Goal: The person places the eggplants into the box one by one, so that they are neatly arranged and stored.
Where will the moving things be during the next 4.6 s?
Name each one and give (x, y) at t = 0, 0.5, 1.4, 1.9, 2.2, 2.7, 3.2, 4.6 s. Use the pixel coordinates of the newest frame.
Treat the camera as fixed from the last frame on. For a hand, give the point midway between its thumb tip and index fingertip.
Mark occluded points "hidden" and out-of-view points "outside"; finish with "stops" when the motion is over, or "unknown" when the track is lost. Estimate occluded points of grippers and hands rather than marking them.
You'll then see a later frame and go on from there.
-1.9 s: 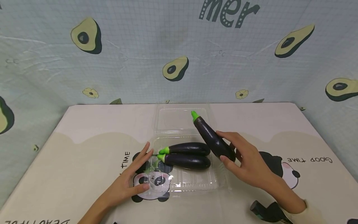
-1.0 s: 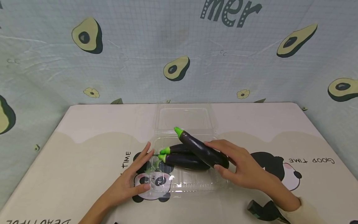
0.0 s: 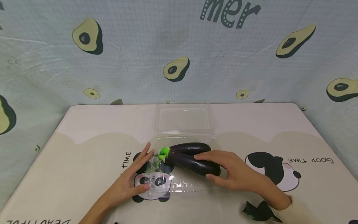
dark purple eggplant with green stem: (191, 163) (189, 167) (188, 172) (187, 174) (187, 174) (187, 174) (187, 174) (187, 177)
right hand: (199, 167) (196, 171) (195, 174) (193, 175) (194, 175) (193, 176) (193, 176) (204, 146)

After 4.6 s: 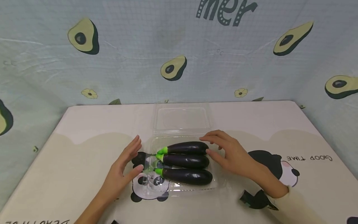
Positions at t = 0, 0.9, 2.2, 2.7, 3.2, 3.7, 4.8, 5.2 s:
left hand: (139, 153) (141, 133) (149, 127) (149, 126) (148, 126) (146, 127) (141, 129) (139, 135)
right hand: (202, 146) (213, 123) (213, 119) (218, 116) (218, 116) (218, 118) (225, 127) (227, 133)

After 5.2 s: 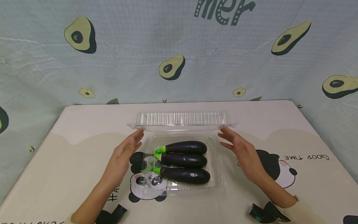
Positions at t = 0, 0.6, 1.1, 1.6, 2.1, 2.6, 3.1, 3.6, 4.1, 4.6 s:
clear plastic clamshell box: (181, 156) (182, 158) (182, 160) (182, 161) stops
left hand: (137, 135) (134, 143) (137, 147) (138, 151) (140, 153) (141, 155) (142, 159) (141, 166) (142, 178) (142, 178)
right hand: (224, 133) (226, 144) (226, 149) (224, 155) (221, 160) (221, 162) (220, 165) (220, 166) stops

